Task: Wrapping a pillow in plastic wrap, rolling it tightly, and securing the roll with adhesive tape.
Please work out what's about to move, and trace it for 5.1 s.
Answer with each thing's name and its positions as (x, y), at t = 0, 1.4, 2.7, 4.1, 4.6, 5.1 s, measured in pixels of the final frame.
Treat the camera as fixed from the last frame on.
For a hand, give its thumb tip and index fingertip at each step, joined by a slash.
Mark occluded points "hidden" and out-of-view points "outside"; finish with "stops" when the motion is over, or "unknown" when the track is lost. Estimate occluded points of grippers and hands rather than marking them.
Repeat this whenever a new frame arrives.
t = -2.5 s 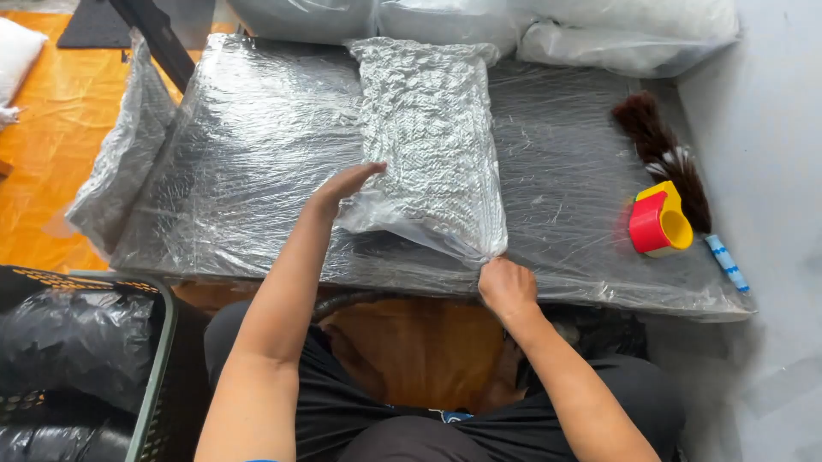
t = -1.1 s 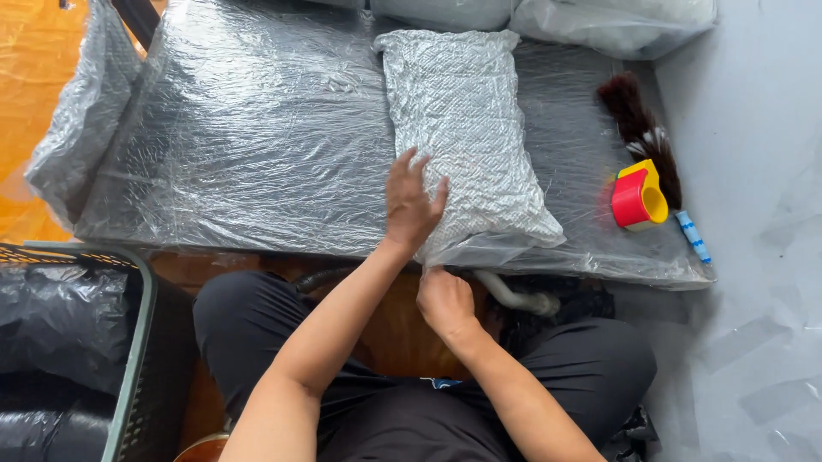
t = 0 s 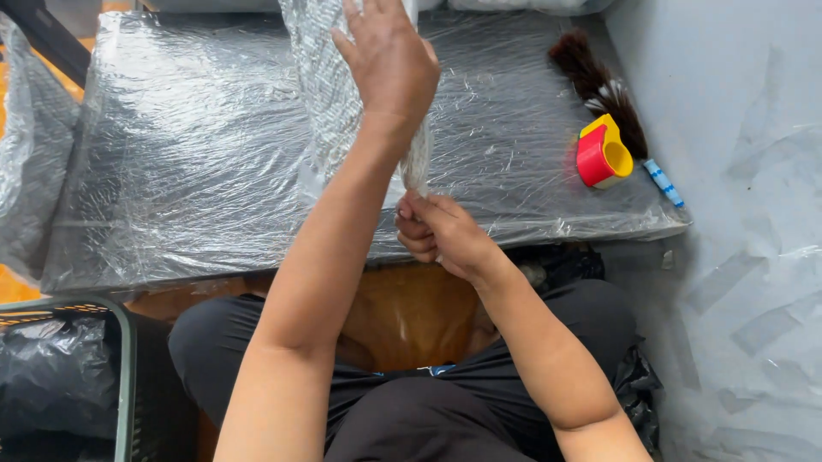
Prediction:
white pillow in clear plastic bag: (353, 77) (406, 125) (417, 127) (398, 146) (393, 167) (389, 172)
strip of clear adhesive tape: hidden hidden hidden hidden (553, 250) (471, 265)
left hand: (411, 41)/outside (451, 242)/(452, 242) (464, 254)/(464, 257) (453, 260)/(460, 262) (451, 257)/(454, 258) (446, 259)/(447, 258)
right hand: (411, 197)/(412, 216) (458, 260)/(465, 259) (472, 264)/(474, 272) unknown

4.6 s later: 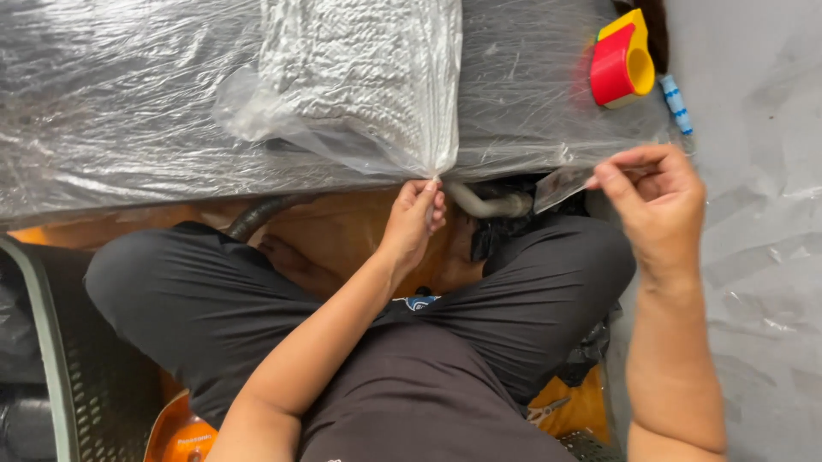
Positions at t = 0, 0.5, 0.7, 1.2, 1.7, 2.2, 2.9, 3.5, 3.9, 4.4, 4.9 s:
white pillow in clear plastic bag: (362, 58) (357, 65) (359, 68) (359, 68) (357, 73) (355, 73) (354, 78) (351, 75) (343, 77) (347, 71) (346, 68)
strip of clear adhesive tape: (563, 187) (457, 198) (455, 196) (453, 197) (450, 197) (448, 201) (451, 204) (415, 201) (381, 204) (374, 205) (391, 203)
left hand: (432, 185)/(435, 186) (426, 187)/(427, 186) (402, 180)/(429, 190) (426, 183)/(429, 193) (419, 187)/(422, 197) (418, 187)/(417, 192) (432, 196)/(430, 202) (403, 203)/(410, 213) (393, 206)/(407, 217) (392, 207)/(396, 207) (401, 217)/(402, 235)
right hand: (603, 176)/(626, 163) (477, 195)/(494, 192) (475, 193)/(491, 193) (472, 196)/(484, 195) (468, 202)/(478, 202) (470, 207)/(476, 205) (475, 208)/(480, 207) (416, 202)/(423, 214) (372, 193)/(365, 200) (399, 222)/(398, 235) (332, 191)/(372, 205)

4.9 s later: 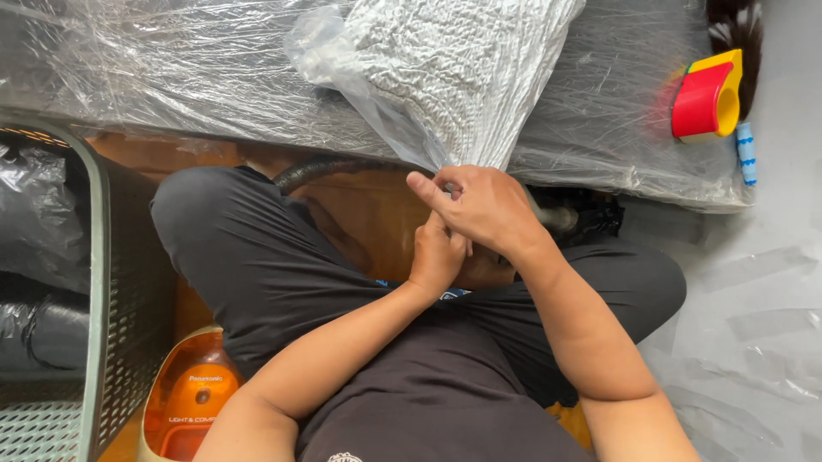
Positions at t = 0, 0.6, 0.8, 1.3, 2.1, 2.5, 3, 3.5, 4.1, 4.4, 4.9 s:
strip of clear adhesive tape: (448, 200) (481, 204) (490, 214) (464, 209) (433, 206) (422, 210) (449, 215) (477, 219) stops
left hand: (464, 218)/(462, 235) (466, 216)/(468, 212) (467, 217)/(471, 208) (457, 211)/(455, 212) (453, 215)/(450, 214) (457, 220)/(454, 218) (466, 231)/(460, 219) (461, 222)/(466, 213) (460, 221)/(467, 218) stops
right hand: (417, 178)/(440, 199) (502, 212)/(498, 192) (514, 224)/(514, 204) (454, 214)/(449, 206) (456, 216)/(462, 207) (430, 217)/(433, 189) (440, 213)/(443, 211) (495, 230)/(501, 214) (493, 213)/(492, 212) (498, 211)/(495, 212) (494, 231)/(491, 216)

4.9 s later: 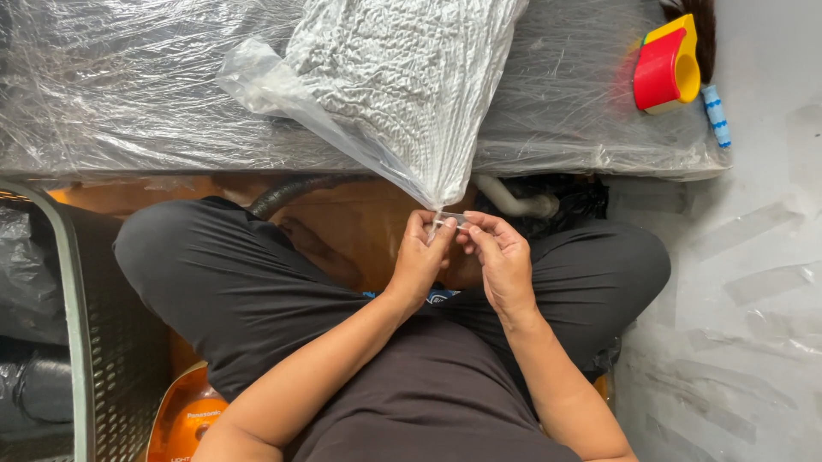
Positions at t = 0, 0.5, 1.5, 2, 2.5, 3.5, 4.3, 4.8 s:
right hand: (471, 229)/(466, 215) (465, 228)/(466, 212) (462, 234)/(463, 217) (470, 235)/(467, 224) (471, 232)/(468, 226) (465, 226)/(464, 217) (468, 242)/(457, 236) (507, 203)/(480, 231)

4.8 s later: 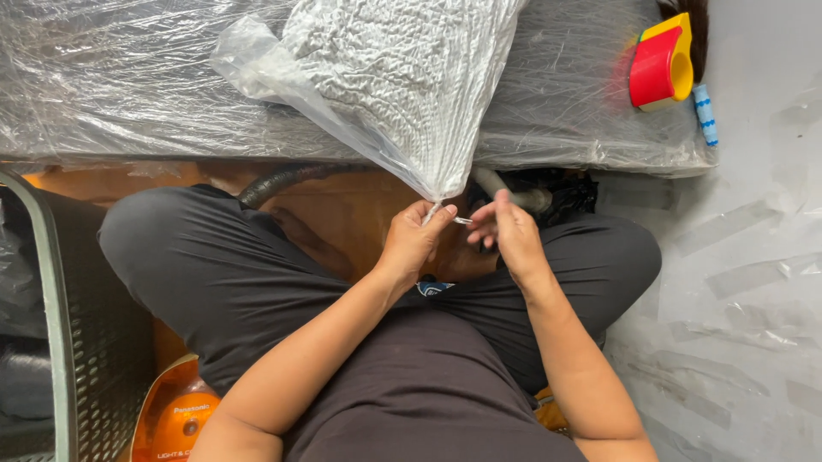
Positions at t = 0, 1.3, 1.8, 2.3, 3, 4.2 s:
strip of clear adhesive tape: (461, 221) (459, 221) (455, 217) (450, 216) (415, 208) (442, 219)
left hand: (451, 208)/(446, 220) (456, 208)/(450, 220) (445, 210)/(451, 221) (426, 205)/(435, 223) (418, 211)/(424, 218) (426, 217)/(440, 216)
right hand: (506, 192)/(477, 220) (470, 210)/(458, 235) (466, 222)/(464, 224) (463, 223)/(459, 227) (394, 199)/(397, 209) (454, 227)/(447, 227)

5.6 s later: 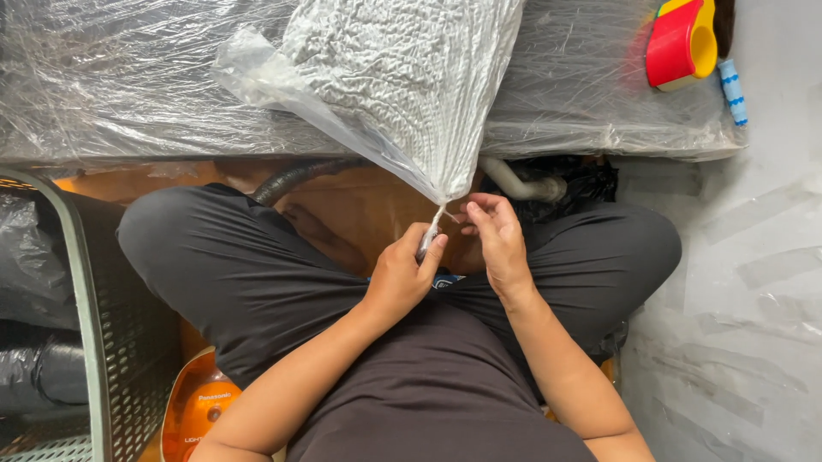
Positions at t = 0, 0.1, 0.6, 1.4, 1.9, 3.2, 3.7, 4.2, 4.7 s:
white pillow in clear plastic bag: (401, 62) (399, 61) (410, 48) (406, 31) outside outside outside outside outside
left hand: (442, 240)/(439, 237) (430, 234)/(427, 224) (412, 202)/(405, 188) (406, 167)/(393, 167) (349, 145)/(345, 113) (381, 147)/(428, 117) (450, 111)/(496, 88) (455, 61)/(507, 41) (445, 97)/(501, 44)
right hand: (473, 206)/(472, 198) (460, 208)/(475, 194) (437, 207)/(438, 188) (420, 192)/(430, 179) (435, 183)/(439, 180) (537, 170)/(558, 163) (571, 138)/(601, 119) (590, 96)/(594, 44) (513, 111)/(554, 47)

